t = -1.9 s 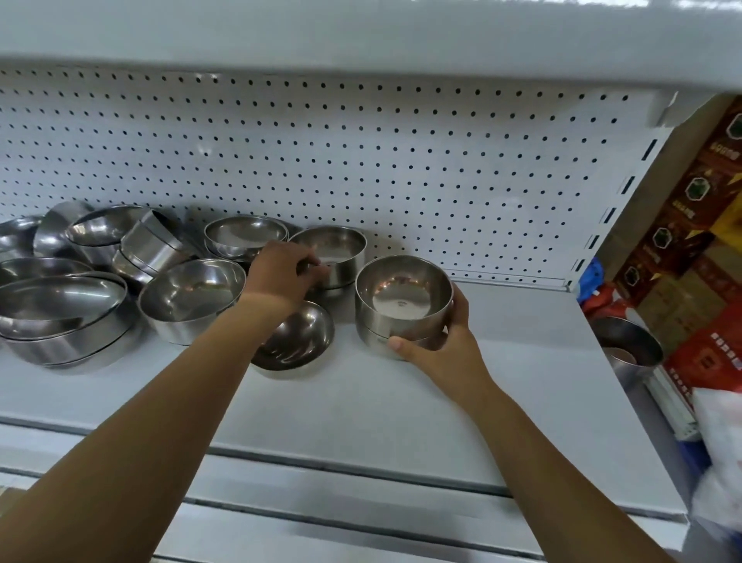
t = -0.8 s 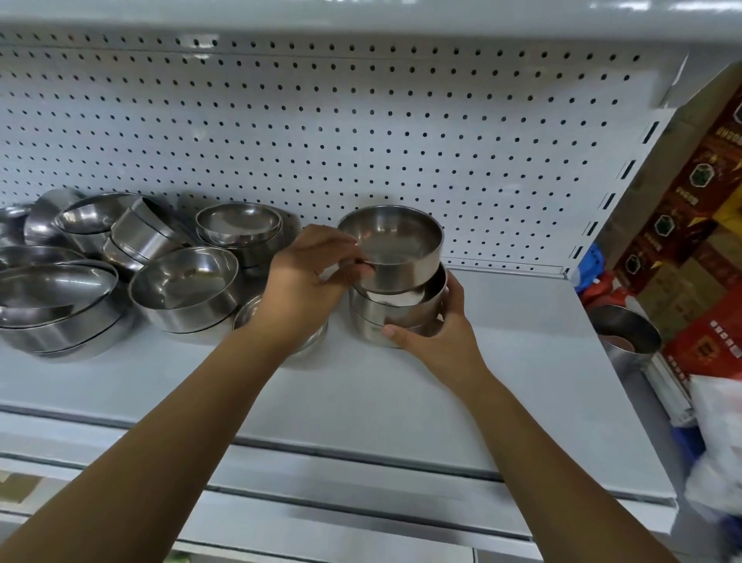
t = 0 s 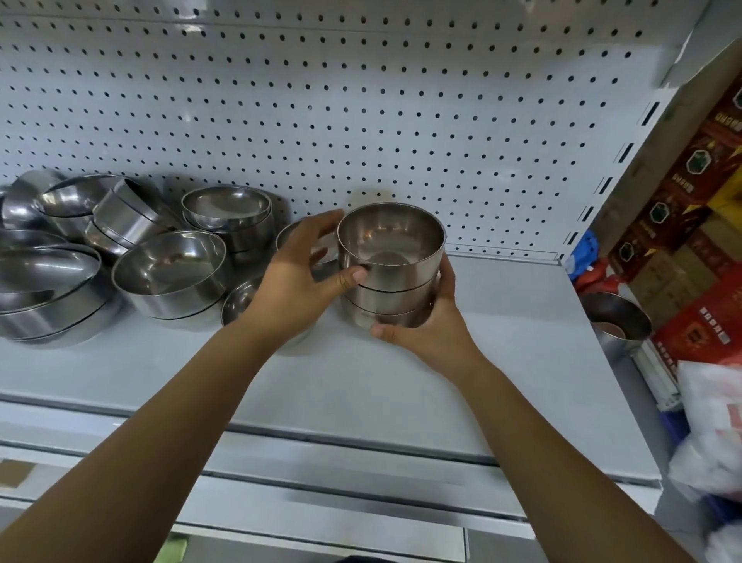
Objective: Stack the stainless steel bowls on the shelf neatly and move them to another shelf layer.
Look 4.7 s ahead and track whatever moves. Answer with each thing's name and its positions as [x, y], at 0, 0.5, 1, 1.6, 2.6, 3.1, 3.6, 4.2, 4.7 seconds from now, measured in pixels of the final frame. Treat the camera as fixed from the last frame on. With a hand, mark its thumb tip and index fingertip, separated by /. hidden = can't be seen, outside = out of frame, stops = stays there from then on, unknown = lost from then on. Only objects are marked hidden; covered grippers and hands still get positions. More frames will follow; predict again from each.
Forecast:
deep steel bowl: [391, 245] [400, 248] [506, 329] outside outside outside hidden hidden hidden
stack of two deep steel bowls: [388, 305] [389, 309] [457, 410] outside outside outside hidden hidden hidden
left hand: [364, 273]/[343, 218] [359, 265]/[355, 228] [436, 341]/[444, 286] outside unknown
right hand: [372, 333]/[431, 249] [370, 333]/[420, 267] [434, 436]/[524, 360] outside unknown

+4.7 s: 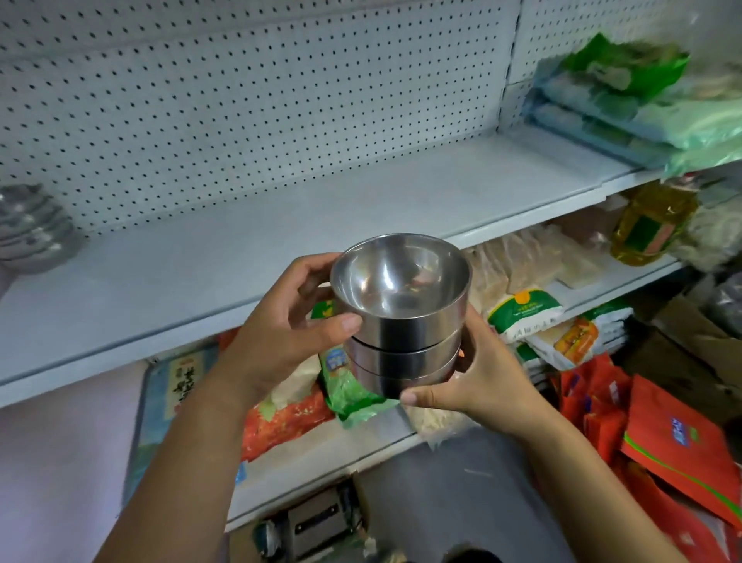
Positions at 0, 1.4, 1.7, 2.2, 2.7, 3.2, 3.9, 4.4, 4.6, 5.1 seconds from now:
deep steel bowl: [401, 289] [333, 164] [322, 156] [318, 153] [320, 147] [320, 147] hidden hidden hidden hidden
stack of two deep steel bowls: [402, 367] [353, 187] [343, 179] [339, 175] [337, 173] [337, 173] hidden hidden hidden hidden
left hand: [353, 323]/[349, 265] [325, 145]/[324, 142] [330, 160]/[313, 137] [327, 169]/[310, 141] [326, 221]/[307, 203] [282, 433]/[238, 425] outside unknown
right hand: [403, 399]/[425, 295] [360, 188]/[366, 153] [352, 183]/[361, 150] [348, 178]/[362, 141] [372, 215]/[367, 185] [325, 373]/[294, 342] outside unknown

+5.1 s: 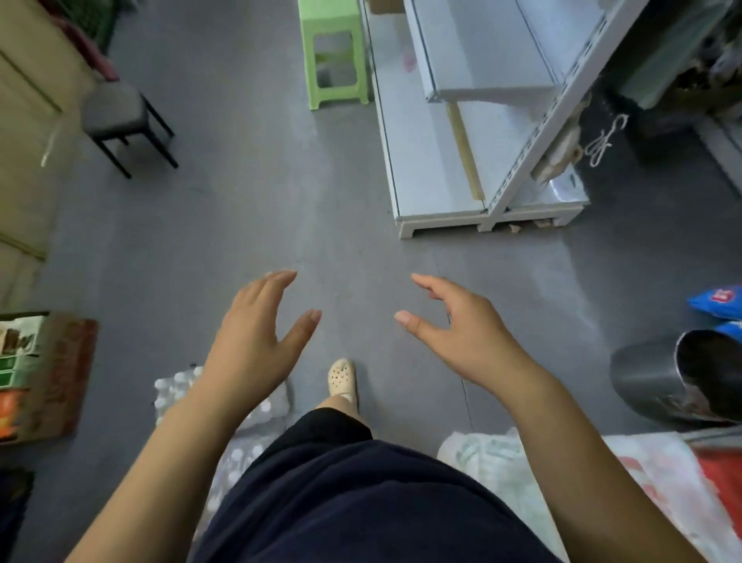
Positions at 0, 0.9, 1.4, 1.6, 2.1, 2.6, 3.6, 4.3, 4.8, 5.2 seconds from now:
left hand: [317, 312]/[294, 270] outside outside outside outside outside outside outside outside outside
right hand: [399, 312]/[412, 271] outside outside outside outside outside outside outside outside outside

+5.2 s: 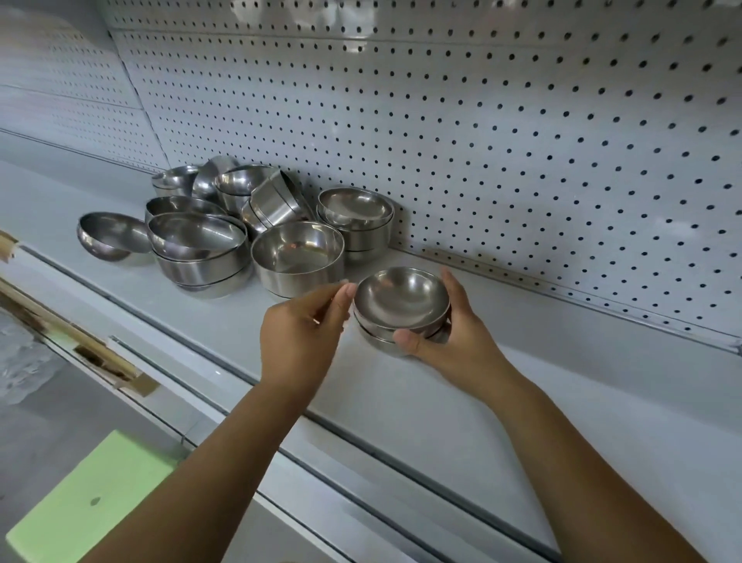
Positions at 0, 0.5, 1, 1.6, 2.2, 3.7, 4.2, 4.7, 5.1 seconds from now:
shallow steel bowl: [397, 338] [397, 335] [398, 329] [393, 328] [396, 331] [360, 363] stops
shallow steel bowl: [401, 302] [401, 297] [404, 295] [401, 297] [398, 318] [362, 350] stops
shallow steel bowl: [355, 208] [355, 208] [363, 209] [398, 239] [401, 277] [367, 305] [366, 309] [367, 337] [365, 338]
shallow steel bowl: [196, 236] [196, 236] [196, 236] [196, 236] [196, 236] [217, 216] [335, 256] [368, 289] [367, 291]
left hand: [349, 287]/[353, 287] [355, 210]/[346, 198] [357, 225]/[352, 220] [378, 271]/[377, 260] [378, 305]/[385, 299] [217, 237]/[219, 238] [325, 286]/[331, 281] [352, 329]/[350, 322] [349, 339]/[338, 292]
right hand: [393, 334]/[440, 265] [398, 343]/[431, 274] [402, 339]/[438, 274] [397, 338]/[431, 272] [401, 322]/[434, 270] [371, 371]/[402, 283] [381, 352]/[402, 283] [391, 335]/[403, 286] [385, 342]/[403, 283]

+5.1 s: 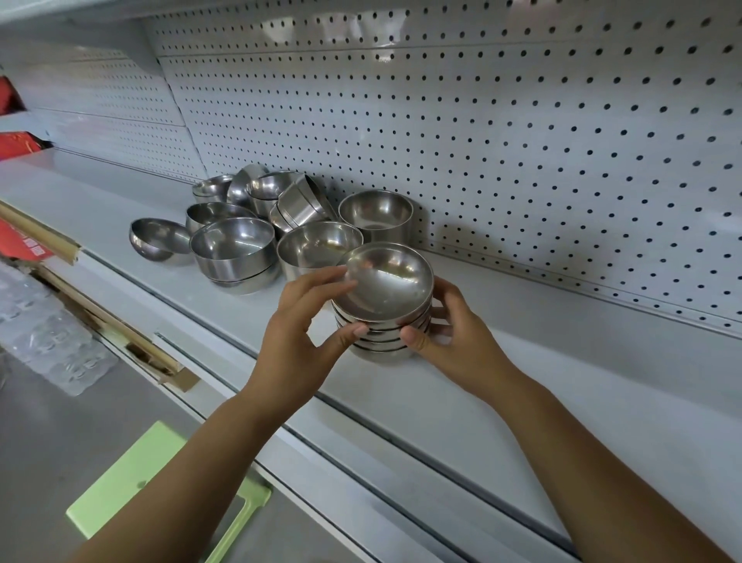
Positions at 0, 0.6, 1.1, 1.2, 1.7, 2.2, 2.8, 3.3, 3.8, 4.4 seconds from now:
shallow steel bowl: [380, 352] [399, 351] [477, 339] [485, 335] [495, 329] [494, 339] [533, 346] [534, 344] [530, 337] [524, 331]
shallow steel bowl: [381, 341] [400, 341] [483, 329] [489, 326] [502, 320] [503, 330] [542, 336] [541, 335] [540, 328] [533, 326]
shallow steel bowl: [383, 330] [401, 330] [487, 319] [494, 315] [508, 310] [510, 320] [548, 326] [547, 324] [548, 318] [541, 316]
shallow steel bowl: [383, 283] [402, 282] [495, 273] [502, 271] [523, 267] [528, 279] [565, 285] [563, 281] [562, 275] [561, 272]
deep steel bowl: [376, 216] [376, 216] [376, 216] [376, 216] [383, 211] [387, 217] [439, 233] [448, 280] [439, 272] [439, 272]
shallow steel bowl: [385, 248] [385, 248] [385, 248] [385, 248] [385, 248] [385, 248] [385, 248] [385, 248] [388, 241] [391, 234]
left hand: [365, 327]/[354, 284] [360, 312]/[363, 296] [425, 290]/[435, 292] [430, 273]/[428, 269] [398, 233]/[385, 233] [394, 226]/[387, 230] [429, 260]/[431, 261] [439, 304]/[441, 302] [414, 233]/[400, 237] [409, 251]/[390, 242]
right hand: [399, 331]/[418, 276] [408, 358]/[432, 267] [486, 351]/[505, 259] [492, 347]/[512, 259] [499, 336]/[547, 264] [494, 352]/[553, 285] [527, 353]/[592, 292] [521, 343]/[596, 290] [518, 333]/[598, 287] [514, 330]/[600, 288]

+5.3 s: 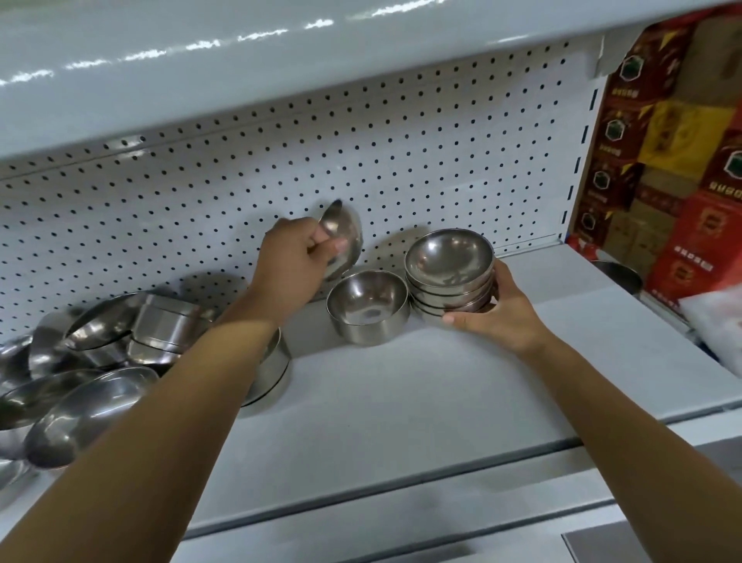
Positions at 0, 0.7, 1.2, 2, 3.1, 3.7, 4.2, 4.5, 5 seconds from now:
shallow steel bowl: [443, 316] [445, 319] [448, 317] [447, 318] [452, 317] [582, 320] outside outside hidden
shallow steel bowl: [446, 306] [449, 310] [449, 308] [449, 309] [451, 309] [583, 311] outside outside hidden
shallow steel bowl: [449, 295] [450, 299] [449, 297] [449, 299] [451, 299] [583, 299] outside outside hidden
shallow steel bowl: [449, 260] [451, 287] [448, 287] [448, 286] [449, 285] [584, 283] outside outside hidden
shallow steel bowl: [337, 240] [449, 244] [445, 251] [444, 249] [447, 247] [587, 230] outside outside hidden
left hand: [341, 241]/[328, 256] [431, 265]/[418, 270] [413, 279]/[411, 276] [419, 269]/[415, 260] [429, 296]/[413, 240] [562, 289]/[545, 213] outside outside unknown
right hand: [445, 320]/[470, 259] [447, 319]/[474, 260] [445, 321]/[476, 254] [445, 320]/[478, 259] [443, 328]/[477, 254] [568, 332]/[612, 251] outside outside unknown

